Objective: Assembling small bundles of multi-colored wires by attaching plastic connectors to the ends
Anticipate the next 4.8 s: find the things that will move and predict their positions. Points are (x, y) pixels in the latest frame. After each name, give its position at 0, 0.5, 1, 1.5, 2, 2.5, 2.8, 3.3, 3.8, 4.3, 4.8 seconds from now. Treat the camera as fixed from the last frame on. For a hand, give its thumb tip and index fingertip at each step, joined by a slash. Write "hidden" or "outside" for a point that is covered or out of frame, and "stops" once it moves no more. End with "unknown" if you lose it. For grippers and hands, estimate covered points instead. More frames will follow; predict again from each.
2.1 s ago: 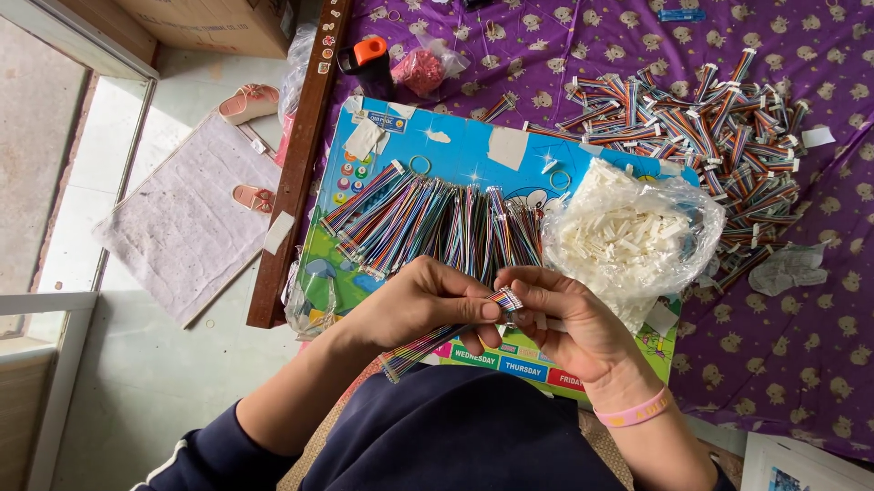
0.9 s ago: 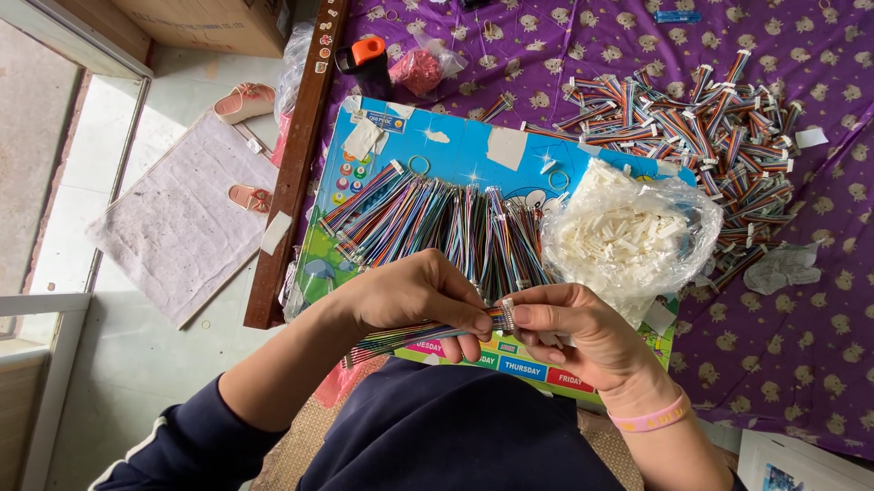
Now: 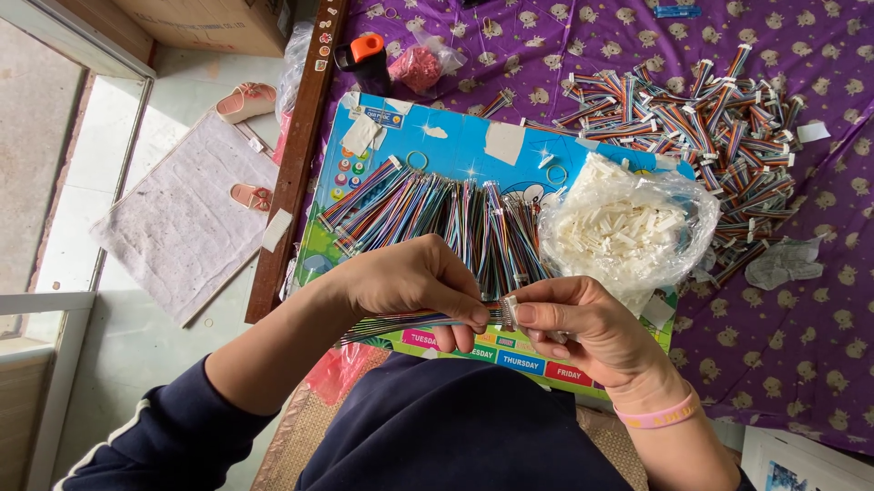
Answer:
multi-colored wire bundle: (421, 321) (421, 326) (413, 323) (420, 321) (416, 309) (425, 296) (413, 297) (392, 177) (383, 185) stops
multi-colored wire bundle: hidden hidden hidden hidden hidden hidden hidden hidden hidden (428, 255) (458, 271)
multi-colored wire bundle: hidden hidden hidden hidden hidden hidden hidden hidden hidden (424, 214) (442, 224)
handful of white plastic connectors: (557, 336) (556, 337) (555, 327) (542, 314) (540, 312) (543, 304) (539, 301) (569, 289) (533, 300) (465, 310) (502, 326)
left hand: (485, 326)/(489, 330) (487, 331)/(490, 334) (486, 327)/(485, 330) (487, 325)/(483, 333) (478, 317)/(474, 335) (485, 299)/(479, 324) (476, 295)/(470, 319) (417, 211)/(403, 202) (390, 268)/(389, 249) (424, 271)/(436, 236) (450, 283)/(449, 280)
right hand: (524, 316)/(506, 301) (524, 319)/(509, 304) (515, 309)/(502, 300) (495, 312)/(493, 307) (488, 309)/(488, 306) (500, 298)/(498, 293) (489, 299)/(490, 293) (554, 244)/(535, 246) (511, 262)/(494, 260) (444, 267)/(428, 289) (472, 296)/(472, 309)

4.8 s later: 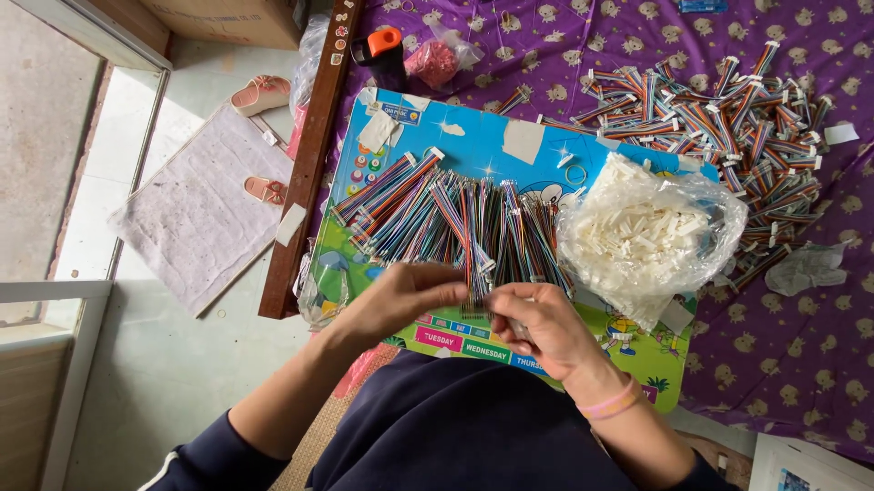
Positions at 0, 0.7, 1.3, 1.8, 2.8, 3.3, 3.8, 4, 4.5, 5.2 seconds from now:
multi-colored wire bundle: (474, 273) (509, 241) (486, 272) (481, 320) (468, 304) (469, 305) (456, 341) (456, 341) (458, 331) (438, 327)
handful of white plastic connectors: (518, 329) (551, 353) (557, 349) (559, 338) (566, 313) (565, 312) (560, 324) (558, 316) (555, 336) (567, 337)
left hand: (467, 285)/(465, 281) (524, 304)/(542, 304) (470, 195)/(492, 196) (547, 286)/(542, 305) (518, 272)/(517, 286) (517, 274)/(517, 288) (515, 327)/(513, 333) (513, 329)/(511, 335) (512, 314)/(510, 324) (503, 321)/(501, 326)
right hand: (488, 298)/(487, 311) (519, 324)/(508, 332) (508, 350)/(533, 384) (550, 248)/(534, 258) (546, 251)/(526, 263) (544, 272)/(523, 250) (536, 291)/(522, 273) (539, 282)/(513, 264) (519, 304)/(506, 289) (527, 316)/(513, 301)

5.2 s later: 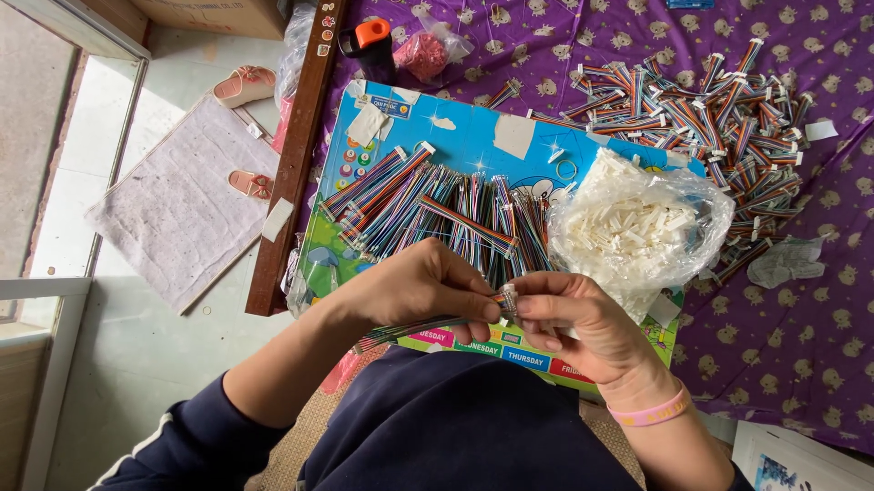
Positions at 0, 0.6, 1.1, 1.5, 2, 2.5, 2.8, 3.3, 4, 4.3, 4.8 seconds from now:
multi-colored wire bundle: (432, 323) (435, 327) (436, 334) (437, 335) (433, 333) (434, 330) (434, 331) (437, 328) (453, 322) (451, 316) (441, 303)
handful of white plastic connectors: (560, 331) (561, 339) (565, 343) (566, 344) (561, 335) (557, 326) (559, 321) (557, 316) (560, 308) (557, 305) hidden
left hand: (498, 317)/(496, 322) (497, 333)/(495, 331) (498, 336)/(499, 335) (500, 332)/(499, 334) (498, 326)/(495, 333) (493, 322)/(486, 336) (495, 323)/(492, 340) (496, 319)/(498, 337) (487, 290)/(494, 306) (490, 292)/(491, 307) (493, 299)/(484, 323)
right hand: (520, 312)/(507, 297) (526, 317)/(508, 302) (528, 320)/(510, 305) (529, 319)/(514, 306) (520, 313)/(512, 306) (505, 313)/(502, 311) (508, 312)/(506, 311) (509, 312)/(508, 309) (513, 309)/(511, 303) (512, 301)/(510, 296) (498, 297)/(498, 290)

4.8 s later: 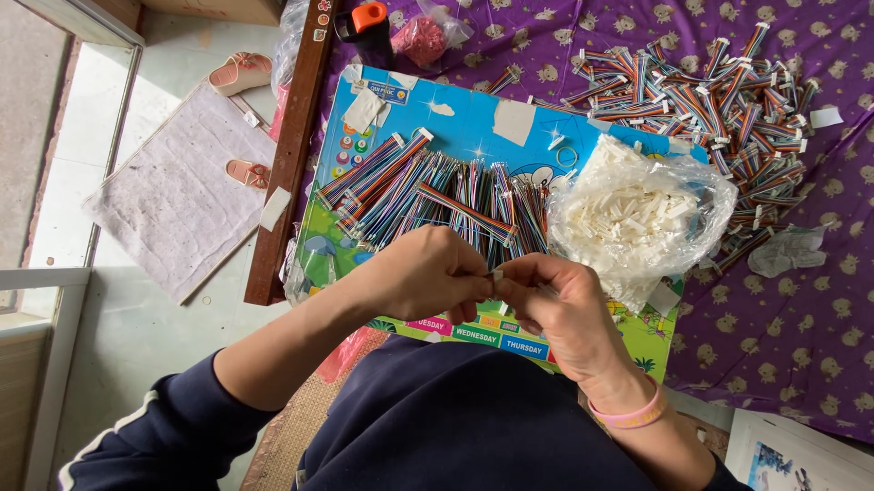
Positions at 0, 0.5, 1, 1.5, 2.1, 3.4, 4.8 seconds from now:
multi-colored wire bundle: (434, 289) (446, 271) (380, 157) (379, 138) stops
multi-colored wire bundle: (464, 210) (464, 210) (466, 211) (503, 198) (487, 185) (477, 273) (454, 284)
left hand: (490, 287)/(481, 311) (480, 270)/(470, 297) (430, 185)/(429, 194) (454, 220)/(464, 229) (531, 264)/(524, 278) (528, 242)/(518, 266) (494, 253)/(499, 270)
right hand: (494, 285)/(495, 278) (501, 264)/(498, 263) (502, 235)/(504, 238) (519, 242)/(515, 247) (507, 271)/(500, 283) (545, 226)/(522, 228) (528, 252)/(516, 232)

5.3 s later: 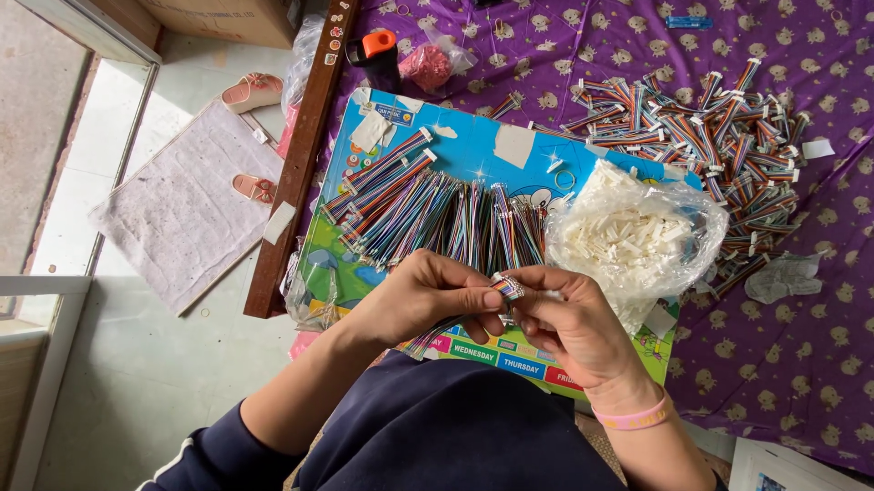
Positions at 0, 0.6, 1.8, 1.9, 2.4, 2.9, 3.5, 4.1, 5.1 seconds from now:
multi-colored wire bundle: (451, 319) (437, 325) (425, 307) (424, 307) (421, 312) (434, 311) (456, 296) (463, 287) (428, 206)
handful of white plastic connectors: (549, 303) (568, 331) (568, 307) (566, 309) (565, 305) (559, 312) (561, 303) (562, 318) (554, 294)
left hand: (502, 303)/(501, 317) (499, 324)/(498, 335) (491, 317)/(493, 328) (491, 321)/(494, 330) (489, 316)/(491, 328) (495, 315)/(495, 331) (494, 297)/(487, 322) (485, 256)/(486, 264) (448, 200)/(451, 202)
right hand: (514, 301)/(500, 280) (534, 311)/(516, 292) (521, 317)/(512, 304) (519, 319)/(511, 306) (517, 308)/(511, 300) (512, 310)/(510, 304) (514, 297)/(513, 290) (522, 292)/(515, 281) (533, 253)/(517, 258)

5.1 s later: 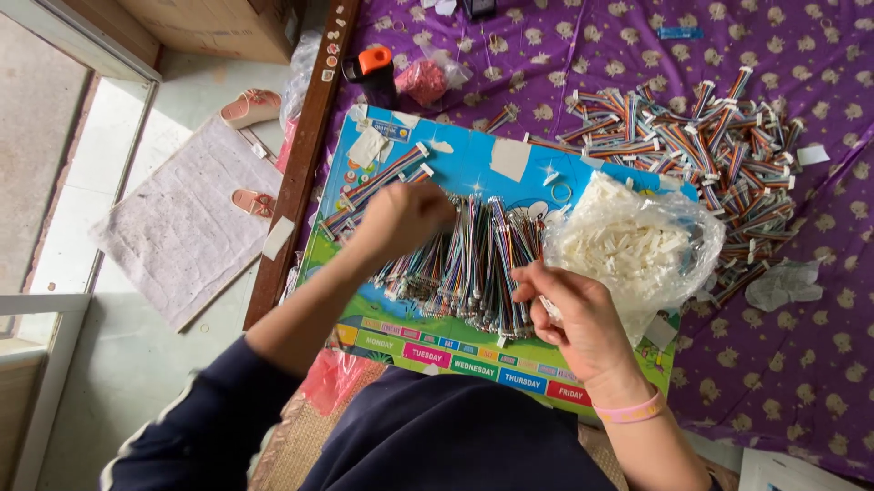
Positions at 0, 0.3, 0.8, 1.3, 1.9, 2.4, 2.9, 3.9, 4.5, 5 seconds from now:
multi-colored wire bundle: (423, 225) (378, 164) stops
multi-colored wire bundle: hidden (515, 270) (515, 270) (505, 275) (492, 249) (479, 287) (473, 326) (477, 332) (465, 338) (462, 329)
left hand: (445, 216)/(447, 217) (442, 199)/(443, 191) (499, 289)/(485, 298) (504, 257)/(523, 268) (509, 251)/(522, 257) (510, 224)/(519, 233) (524, 291)/(521, 306) (526, 293)/(519, 313) (527, 301)/(520, 318) (519, 289)/(518, 304)
right hand: (529, 269)/(514, 273) (534, 293)/(532, 302) (546, 292)/(543, 305) (534, 330)/(547, 358) (515, 324)/(539, 358) (532, 308)/(516, 316) (537, 272)/(522, 263) (542, 263)/(532, 282) (534, 265)/(516, 289) (515, 257)/(510, 281)

